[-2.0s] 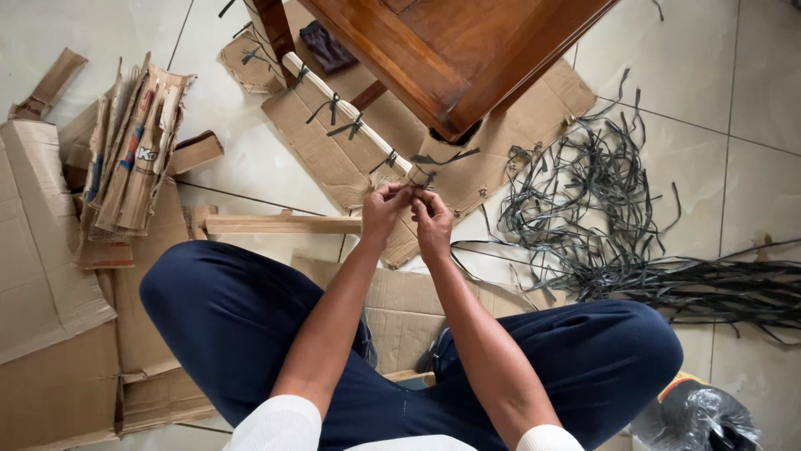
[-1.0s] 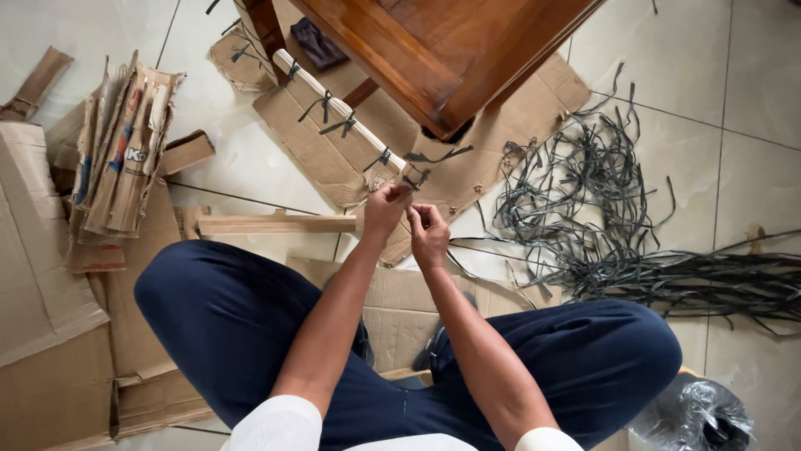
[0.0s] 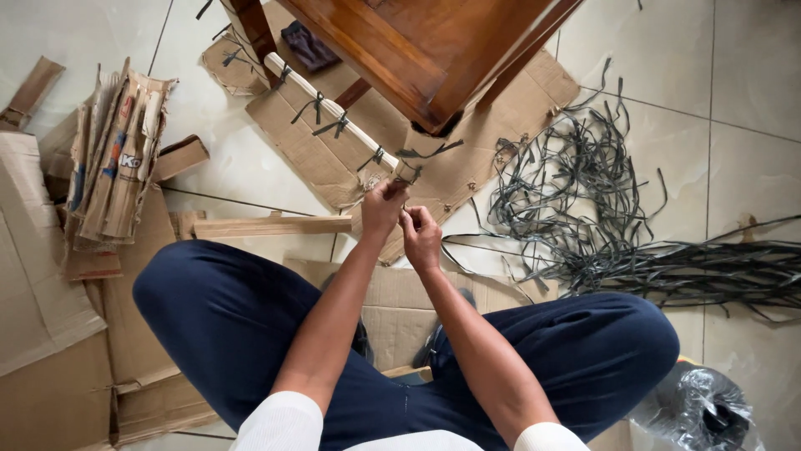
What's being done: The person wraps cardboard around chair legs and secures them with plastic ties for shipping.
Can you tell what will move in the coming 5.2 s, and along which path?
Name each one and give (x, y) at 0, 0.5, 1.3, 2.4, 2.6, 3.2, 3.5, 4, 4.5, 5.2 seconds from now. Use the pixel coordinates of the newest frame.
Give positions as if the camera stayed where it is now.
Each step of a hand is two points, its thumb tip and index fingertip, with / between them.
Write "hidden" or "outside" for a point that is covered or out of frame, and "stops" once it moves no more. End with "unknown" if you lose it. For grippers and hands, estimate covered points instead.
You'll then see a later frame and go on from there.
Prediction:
black plastic tie: hidden hidden (487, 200) (415, 226) (411, 227) (415, 223) (459, 197) hidden hidden (388, 179)
left hand: (406, 191)/(404, 187) (399, 213)/(394, 210) (422, 245)/(419, 241) (413, 218)/(412, 220) (404, 215)/(403, 224) (375, 202)/(375, 207) (373, 192)/(373, 191) (386, 192)/(385, 177) (378, 196)/(381, 167) (378, 183)/(372, 190)
right hand: (403, 211)/(405, 213) (411, 220)/(415, 223) (494, 207)/(503, 200) (420, 237)/(416, 227) (418, 234)/(423, 231) (438, 227)/(439, 232) (461, 205)/(459, 210) (428, 169)/(429, 169) (394, 164)/(383, 164) (408, 174)/(406, 175)

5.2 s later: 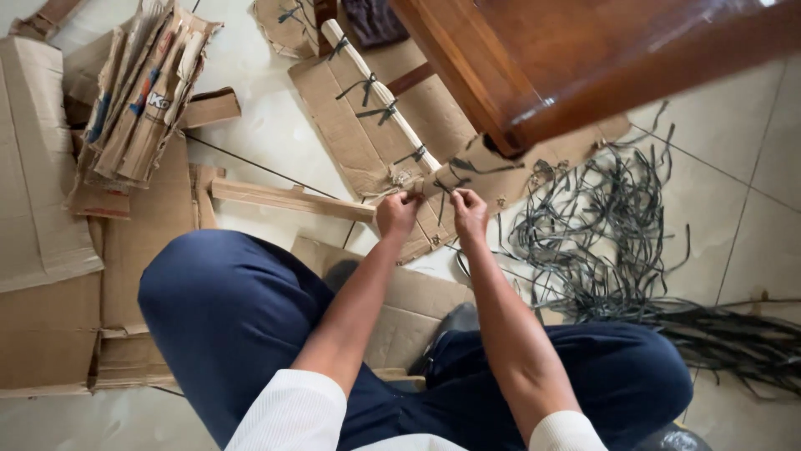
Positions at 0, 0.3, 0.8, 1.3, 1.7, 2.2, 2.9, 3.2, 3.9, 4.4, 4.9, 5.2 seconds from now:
black plastic tie: (433, 193) (433, 205) (438, 242) (431, 254) (439, 238) (434, 231) (436, 227) stops
left hand: (423, 195)/(414, 199) (428, 203)/(422, 202) (436, 226)/(431, 226) (438, 237)/(432, 235) (436, 242)/(433, 239) (428, 234)/(423, 227) (431, 225)/(424, 226) (426, 223)/(433, 222) (432, 234)/(432, 226) (418, 236)/(418, 227) (419, 225)/(420, 217) (417, 229)/(419, 213)
right hand: (454, 192)/(452, 192) (448, 213)/(449, 213) (447, 249)/(450, 248) (424, 267)/(426, 260) (442, 233)/(447, 226) (438, 235)/(441, 226) (442, 232)/(446, 234) (442, 229)/(447, 235) (441, 232)/(442, 230) (453, 231)/(457, 230) stops

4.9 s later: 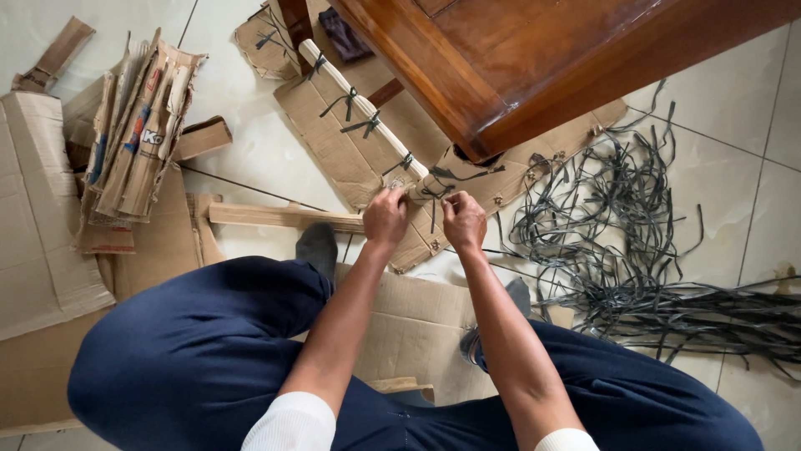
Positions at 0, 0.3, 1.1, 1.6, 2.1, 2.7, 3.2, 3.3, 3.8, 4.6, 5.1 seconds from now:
left hand: (404, 201)/(405, 193) (402, 205)/(403, 189) (420, 213)/(416, 210) (423, 197)/(419, 202) (425, 194)/(421, 198) (424, 195)/(421, 207) (420, 197)/(421, 195) (420, 201)/(421, 201) (423, 195)/(418, 198) (421, 196)/(416, 198) (423, 205)/(422, 211)
right hand: (444, 201)/(449, 201) (444, 206)/(447, 206) (426, 211)/(427, 203) (426, 207)/(428, 203) (427, 205)/(427, 204) (428, 203)/(429, 199) (430, 203)/(431, 201) (429, 203)/(429, 204) (427, 207)/(432, 208) (431, 219)/(436, 222) (439, 223)/(440, 224)

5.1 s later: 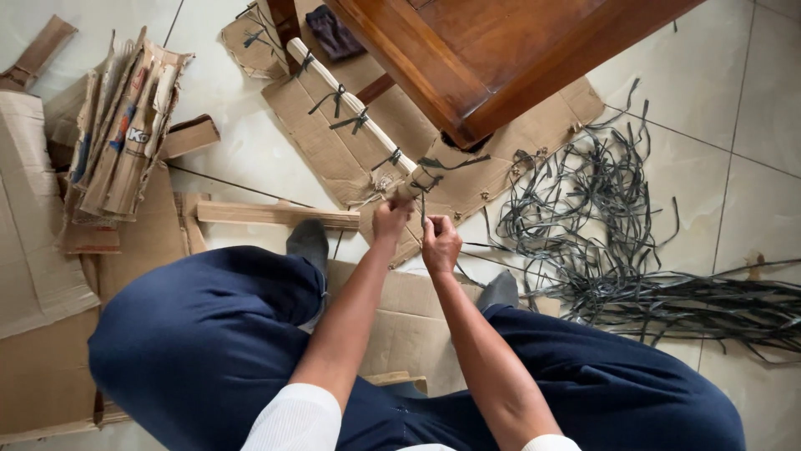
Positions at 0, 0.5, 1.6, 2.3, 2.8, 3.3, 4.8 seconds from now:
left hand: (412, 201)/(411, 207) (416, 201)/(414, 205) (428, 232)/(424, 230) (436, 243)/(431, 238) stops
right hand: (428, 218)/(429, 219) (425, 220)/(428, 222) (455, 236)/(457, 234) (512, 220)/(515, 213) (499, 227)/(506, 218) (512, 229)/(521, 218) (522, 222)/(522, 228)

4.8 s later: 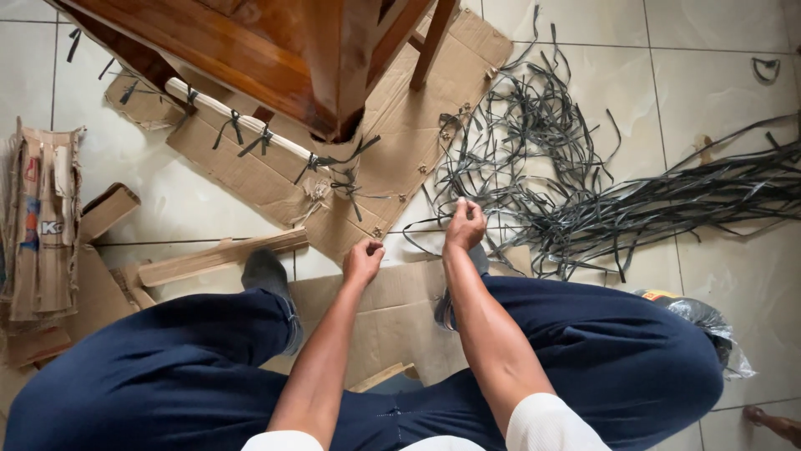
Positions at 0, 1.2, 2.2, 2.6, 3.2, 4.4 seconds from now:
black plastic tie: (461, 204) (382, 229) (412, 174) (361, 192) (352, 210) (358, 233)
left hand: (383, 249)/(380, 245) (375, 214)/(377, 217) (330, 194)/(326, 192) (336, 194)/(338, 179) (334, 199)/(333, 194) (342, 229)/(338, 230)
right hand: (462, 198)/(466, 204) (380, 226)/(379, 226) (414, 186)/(414, 186) (383, 179)/(378, 178) (359, 190)/(350, 180) (377, 230)/(377, 231)

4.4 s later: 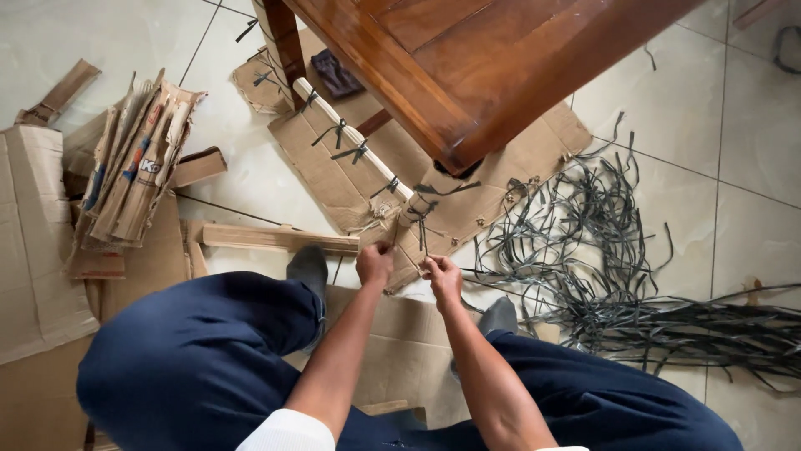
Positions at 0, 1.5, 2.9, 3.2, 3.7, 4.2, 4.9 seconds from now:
left hand: (394, 246)/(390, 245) (405, 251)/(402, 253) (404, 251)/(402, 252) (406, 251)/(403, 250) (406, 260)/(404, 253) (400, 248)/(395, 249) (401, 242)/(403, 247)
right hand: (428, 258)/(426, 258) (402, 270)/(404, 265) (403, 271)/(401, 267) (409, 259)/(409, 256) (412, 254)/(410, 246) (408, 252)/(408, 251) (407, 247)/(407, 248)

